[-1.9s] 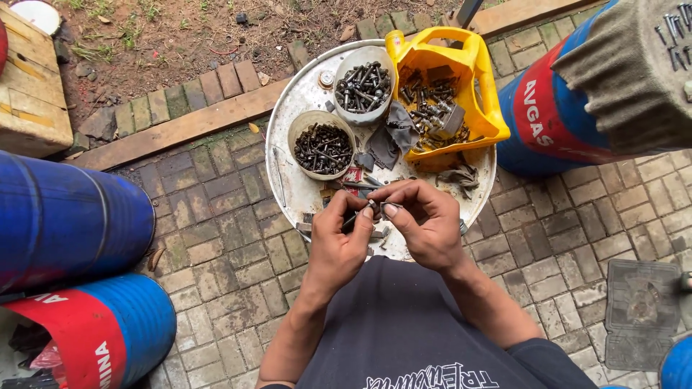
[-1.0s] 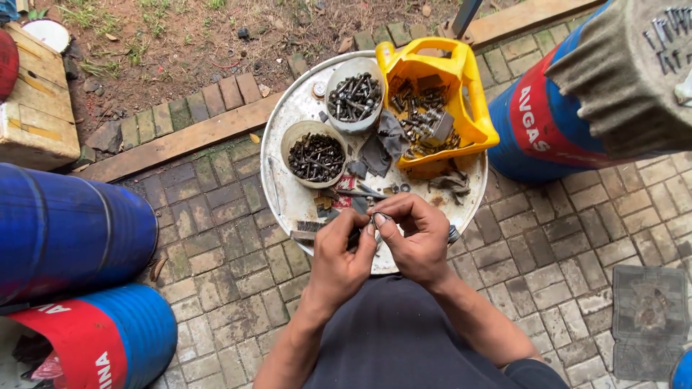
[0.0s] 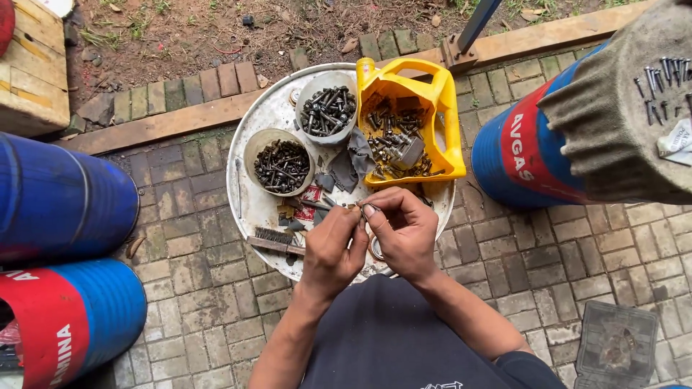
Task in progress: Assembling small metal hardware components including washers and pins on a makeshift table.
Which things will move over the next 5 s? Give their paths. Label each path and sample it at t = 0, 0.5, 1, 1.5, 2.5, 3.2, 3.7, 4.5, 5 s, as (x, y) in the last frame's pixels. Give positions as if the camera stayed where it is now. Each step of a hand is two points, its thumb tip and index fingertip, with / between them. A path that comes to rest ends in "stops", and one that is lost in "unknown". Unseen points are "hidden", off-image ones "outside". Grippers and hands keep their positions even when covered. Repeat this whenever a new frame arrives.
metal flange bolt: (356, 210) (357, 218) (359, 227) (366, 234) (363, 254) (369, 251) (369, 247) stops
small gray sandpaper piece: (363, 209) (362, 208) (370, 216) (379, 223) (374, 250) (378, 242) stops
left hand: (359, 221)/(366, 223) (366, 227)/(366, 227) (357, 240)/(356, 224) (373, 249)/(364, 232) (367, 256)/(358, 254) (372, 254)/(366, 251) (374, 252)/(367, 249) (372, 253)/(367, 250) (366, 252)/(359, 238)
right hand: (366, 206)/(371, 207) (366, 205)/(371, 204) (374, 214)/(379, 208) (381, 220)/(386, 215) (376, 251)/(380, 248) (375, 242)/(379, 241) (376, 241)/(379, 239) (380, 245)/(384, 241) (380, 241)/(384, 237)

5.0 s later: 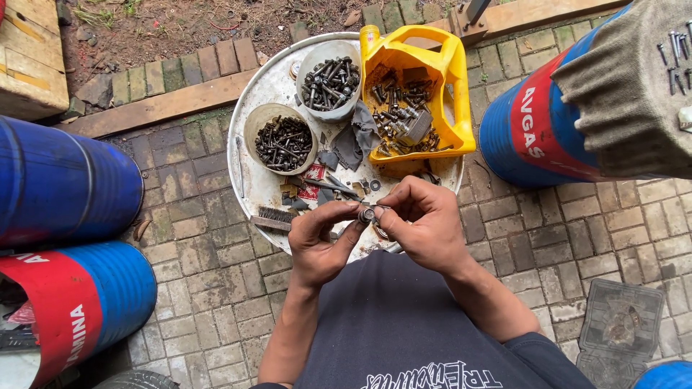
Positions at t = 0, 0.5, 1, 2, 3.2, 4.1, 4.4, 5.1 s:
metal flange bolt: (368, 214) (368, 212) (369, 207) (372, 205) (365, 208) (362, 199) (345, 205) (365, 216)
small gray sandpaper piece: (377, 210) (375, 221) (377, 209) (380, 202) (373, 205) (374, 224) (383, 208) (380, 220)
left hand: (362, 221)/(354, 206) (363, 219)/(353, 206) (366, 215)/(361, 217) (368, 213)/(365, 214) (364, 215)/(357, 217) (360, 205)/(356, 204) (348, 214)/(335, 199) (369, 224)/(358, 215)
right hand: (377, 210)/(381, 206) (376, 223)/(378, 219) (375, 204)/(379, 203) (376, 203)/(383, 200) (371, 204)/(376, 205) (376, 224)/(383, 221) (384, 203)/(386, 197) (378, 229)/(379, 216)

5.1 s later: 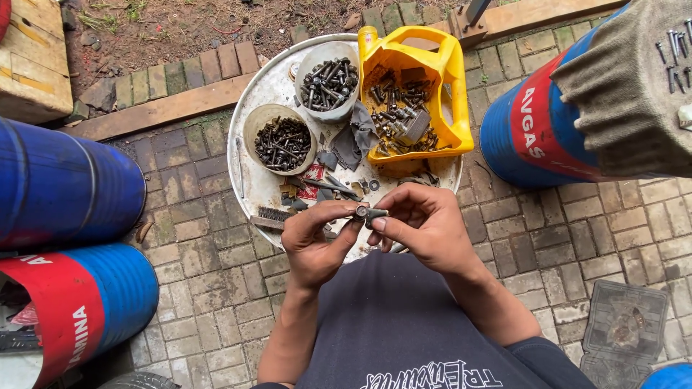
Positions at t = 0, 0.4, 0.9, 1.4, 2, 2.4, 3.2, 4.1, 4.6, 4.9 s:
left hand: (365, 219)/(354, 211) (365, 217)/(357, 213) (363, 217)/(355, 212) (366, 221)/(358, 218) (361, 223)/(352, 214) (360, 222)/(344, 212) (364, 217)/(355, 207) (370, 212)/(363, 194) (370, 228)/(359, 217) (372, 228)/(361, 218)
right hand: (374, 224)/(375, 212) (373, 219)/(377, 205) (373, 217)/(377, 208) (372, 219)/(374, 212) (376, 218)/(374, 214) (376, 217)/(372, 213) (376, 214)/(375, 208) (380, 204)/(377, 199) (381, 219)/(377, 207) (377, 223)/(377, 208)

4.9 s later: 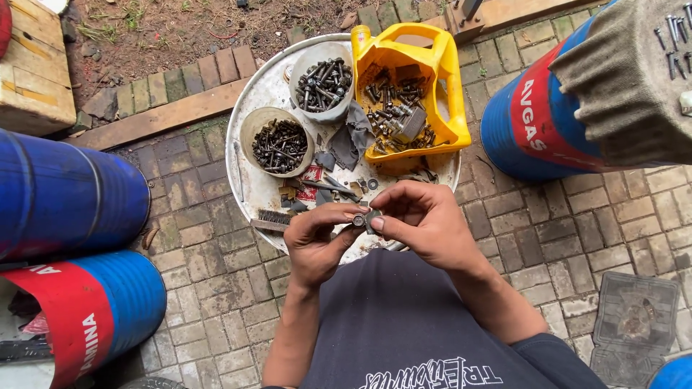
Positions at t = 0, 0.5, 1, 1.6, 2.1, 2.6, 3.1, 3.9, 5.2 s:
right hand: (371, 223)/(371, 207) (371, 220)/(370, 209) (373, 219)/(371, 210) (370, 212)/(373, 205) (372, 219)/(375, 214) (384, 207)/(388, 198) (376, 216)/(378, 206) stops

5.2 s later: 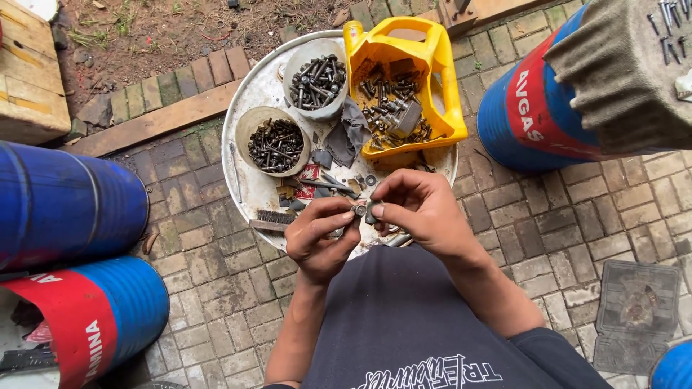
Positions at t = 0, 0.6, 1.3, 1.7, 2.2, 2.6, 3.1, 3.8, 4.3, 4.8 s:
left hand: (359, 213)/(352, 217) (360, 217)/(351, 203) (354, 211)/(343, 201) (352, 213)/(344, 210) (360, 218)/(352, 219) (362, 216)/(357, 216) (364, 211)/(359, 213) (359, 220)/(351, 219) stops
right hand: (373, 210)/(374, 200) (370, 225)/(359, 206) (373, 214)/(361, 205) (374, 214)/(374, 201) (368, 213)/(373, 203) (370, 214)/(379, 205) (370, 199)/(384, 195) (378, 206)/(388, 194) (371, 223)/(375, 211) (368, 213)/(371, 204)

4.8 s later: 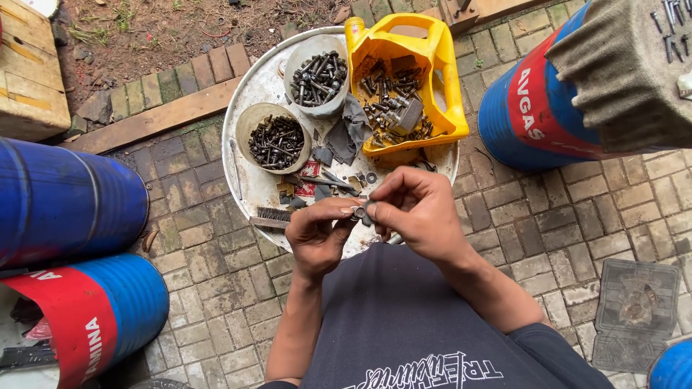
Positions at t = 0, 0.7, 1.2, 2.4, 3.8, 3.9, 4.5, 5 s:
metal flange bolt: (358, 213) (368, 216) (344, 218) (361, 223) (360, 213) (361, 212) (358, 207) (359, 204)
left hand: (358, 216)/(350, 215) (364, 218)/(361, 213) (344, 220)/(341, 214) (364, 232)/(351, 215) (360, 218)/(348, 213) (360, 217)/(349, 212) (358, 212)/(348, 207) (357, 210)/(348, 204)

